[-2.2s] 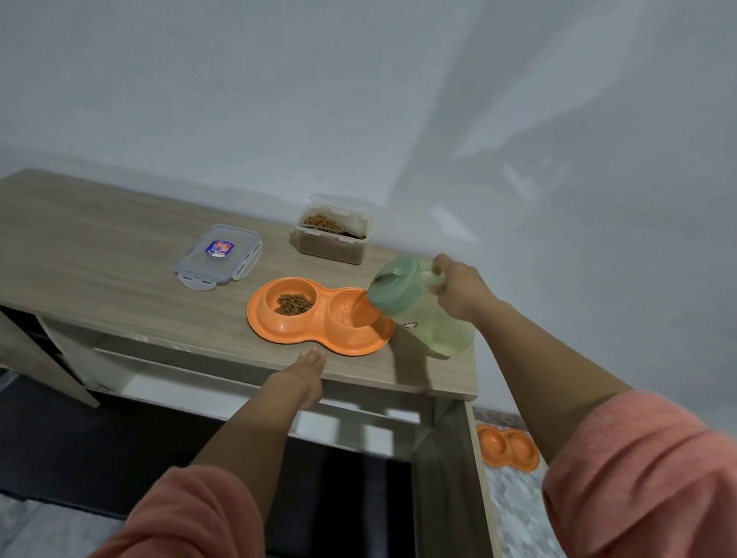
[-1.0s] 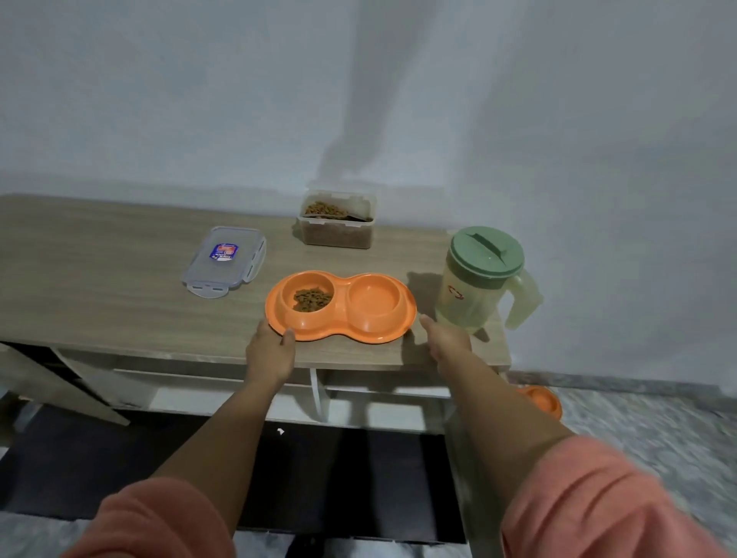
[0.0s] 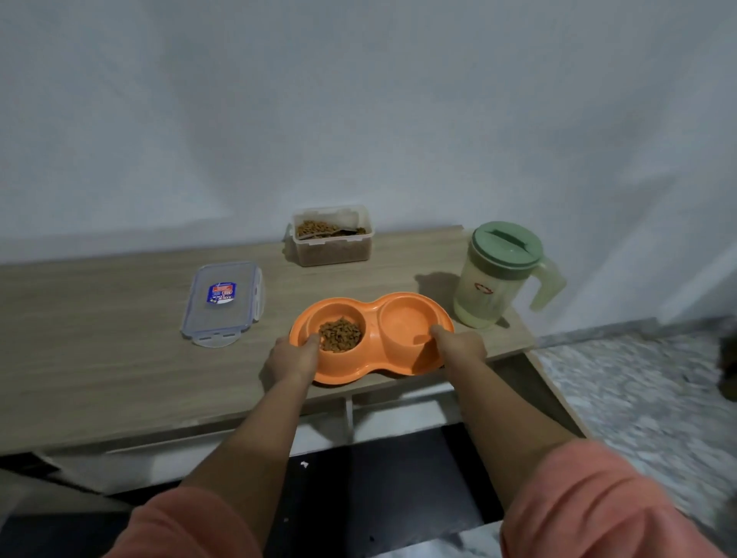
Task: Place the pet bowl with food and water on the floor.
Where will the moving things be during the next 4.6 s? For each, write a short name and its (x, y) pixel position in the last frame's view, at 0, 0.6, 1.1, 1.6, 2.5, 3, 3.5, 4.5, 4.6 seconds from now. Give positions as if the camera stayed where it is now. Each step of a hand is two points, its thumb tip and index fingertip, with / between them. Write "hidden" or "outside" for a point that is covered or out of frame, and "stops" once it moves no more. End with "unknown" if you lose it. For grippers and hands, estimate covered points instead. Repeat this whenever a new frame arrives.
orange double pet bowl: (371, 337) (554, 444) outside outside (699, 269) (653, 252) (573, 297) (475, 377) (471, 379)
left hand: (311, 329)/(298, 343) (468, 418)/(454, 426) (644, 394)/(605, 397) (694, 339)/(647, 338) (649, 262)/(611, 279) (617, 250)/(587, 266) (539, 299)/(530, 316) (459, 380)/(450, 392) (454, 384)/(446, 394)
right hand: (430, 326)/(445, 341) (659, 453)/(666, 467) outside outside outside (705, 244)/(703, 257) (609, 287)/(615, 298) (496, 371)/(499, 381) (492, 375)/(496, 383)

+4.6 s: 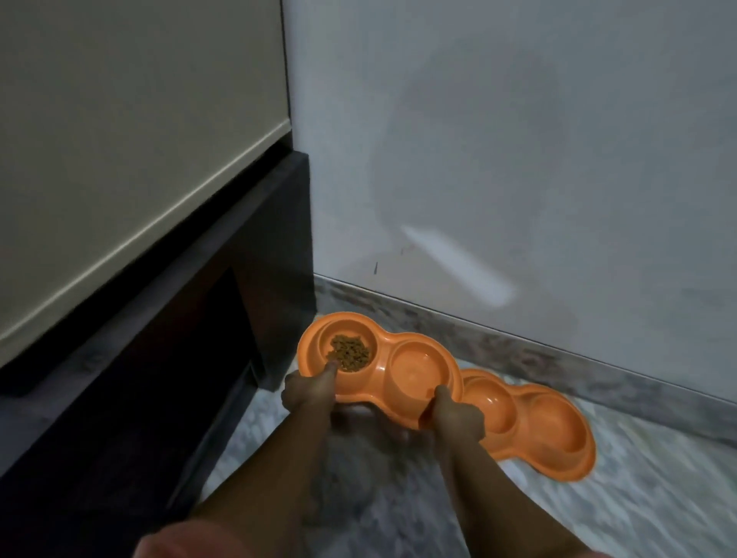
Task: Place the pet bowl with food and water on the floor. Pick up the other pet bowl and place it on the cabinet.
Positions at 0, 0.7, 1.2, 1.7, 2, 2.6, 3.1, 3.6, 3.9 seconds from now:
orange double pet bowl: (380, 369) (365, 372) stops
orange double pet bowl: (521, 423) (521, 423) (521, 423) (513, 421) (508, 420) (617, 404) hidden hidden hidden
left hand: (332, 356)/(312, 374) (322, 363)/(306, 380) (319, 383)/(294, 403) (472, 414)/(440, 431) (477, 416)/(439, 433) (568, 388)/(504, 407) unknown
right hand: (436, 385)/(442, 415) (413, 388)/(423, 413) (445, 379)/(454, 406) (569, 452)/(582, 471) (553, 440)/(555, 467) (717, 440)/(717, 485) unknown

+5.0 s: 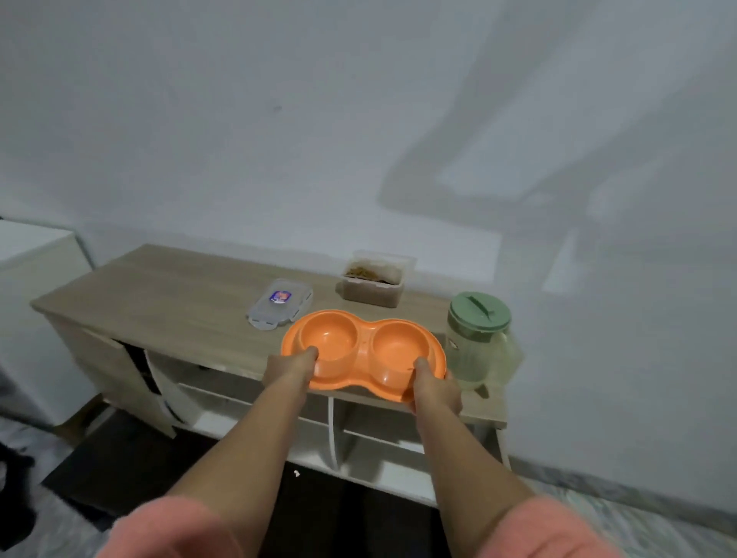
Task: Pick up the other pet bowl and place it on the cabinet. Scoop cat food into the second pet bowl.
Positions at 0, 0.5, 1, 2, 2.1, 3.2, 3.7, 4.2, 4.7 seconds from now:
clear cat food container: (375, 281) (375, 281) (375, 281) (370, 280) (372, 284) (354, 281) (337, 295) (334, 298) (321, 286)
metal spoon: hidden (374, 277) (374, 277) (367, 270) (368, 274) (341, 272) (326, 287) (312, 279) (346, 265)
left hand: (316, 350)/(298, 363) (321, 336)/(305, 342) (322, 343)/(306, 357) (326, 258)/(331, 277) (329, 251)/(337, 277) (323, 251)/(332, 266) (298, 256)/(312, 275) (299, 257)/(312, 277) (282, 267)/(275, 270)
right hand: (417, 355)/(432, 366) (403, 344)/(419, 364) (397, 350)/(410, 372) (389, 275)/(401, 289) (392, 273)/(398, 289) (380, 279)/(369, 286) (352, 271)/(353, 262) (324, 273)/(320, 273) (359, 243)/(349, 257)

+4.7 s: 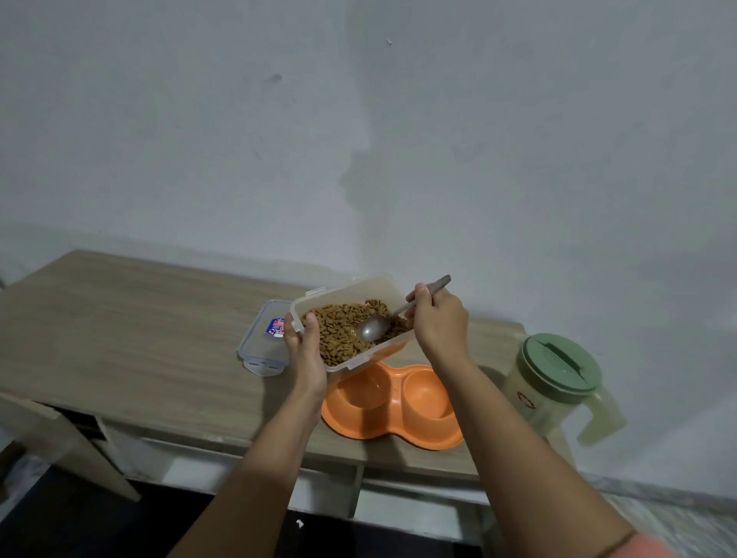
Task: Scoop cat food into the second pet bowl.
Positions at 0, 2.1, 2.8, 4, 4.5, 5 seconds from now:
clear cat food container: (352, 327) (306, 343) (291, 344) (305, 357) (286, 354) (291, 349)
metal spoon: (402, 309) (372, 322) (389, 336) (355, 342) (396, 336) (378, 311)
left hand: (312, 314)/(293, 311) (262, 344)/(250, 350) (256, 351)/(239, 350) (270, 365)/(248, 360) (248, 365)/(232, 364) (251, 357)/(235, 354)
right hand: (423, 282)/(405, 299) (404, 315)/(389, 320) (402, 323)/(394, 337) (380, 335)/(370, 340) (425, 330)/(412, 334) (397, 303)/(382, 313)

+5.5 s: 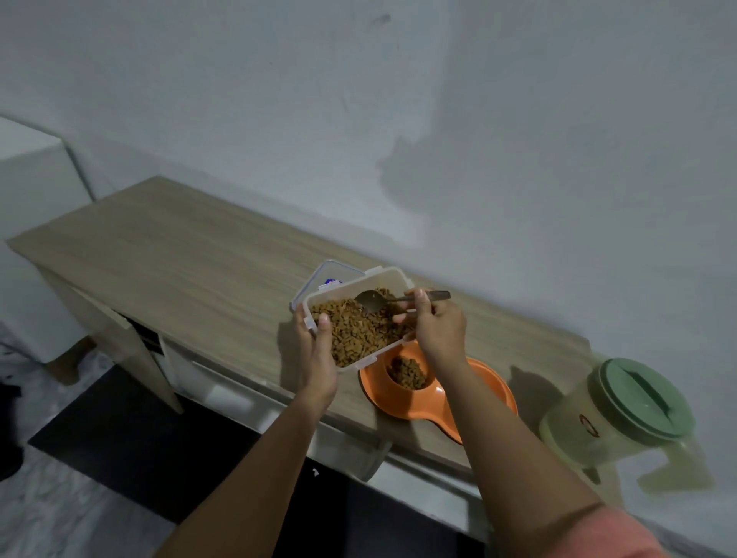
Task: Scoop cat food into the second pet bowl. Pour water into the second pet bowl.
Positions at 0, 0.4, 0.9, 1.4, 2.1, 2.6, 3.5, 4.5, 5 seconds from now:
clear cat food container: (359, 319) (362, 319) (350, 319) (343, 316) (347, 313) (329, 301) (446, 293) (454, 292) (454, 292)
metal spoon: (401, 299) (407, 314) (433, 316) (448, 348) (359, 306) (335, 301) (452, 290) (458, 287) (458, 287)
left hand: (323, 313)/(307, 297) (327, 314)/(306, 299) (312, 316)/(295, 309) (310, 307)/(291, 303) (311, 306)/(296, 301) (297, 287)/(286, 282) (420, 269)/(412, 272) (422, 241)/(410, 259) (452, 250)/(443, 257)
right hand: (420, 291)/(402, 300) (426, 308)/(414, 315) (461, 315)/(449, 316) (463, 337)/(448, 349) (360, 313)/(356, 306) (354, 310)/(352, 287) (494, 305)/(480, 316) (516, 289)/(527, 303) (591, 284)/(597, 291)

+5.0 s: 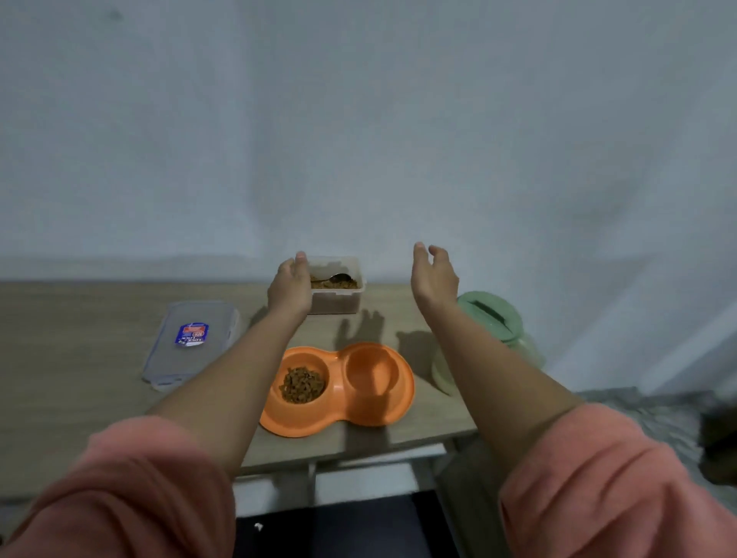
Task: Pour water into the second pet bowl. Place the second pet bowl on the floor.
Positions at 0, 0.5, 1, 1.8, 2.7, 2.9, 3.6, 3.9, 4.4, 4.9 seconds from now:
green-lidded water pitcher: (484, 336) (484, 336) (479, 346) (460, 356) (448, 346) (447, 345) (461, 359) (469, 348) stops
left hand: (297, 253)/(295, 261) (374, 390)/(353, 382) (372, 469)/(350, 434) (348, 497)/(349, 431) (349, 499)/(351, 431) (350, 497)/(350, 431) (352, 495)/(349, 430) (363, 474)/(346, 435) (320, 460)/(288, 449) (276, 389)/(256, 401)
right hand: (422, 243)/(431, 246) (518, 321)/(526, 307) (515, 365)/(523, 358) (468, 335)/(467, 326) (451, 330)/(451, 324) (448, 330)/(447, 324) (485, 341)/(491, 337) (508, 350)/(508, 344) (499, 384)/(514, 391) (401, 378)/(417, 395)

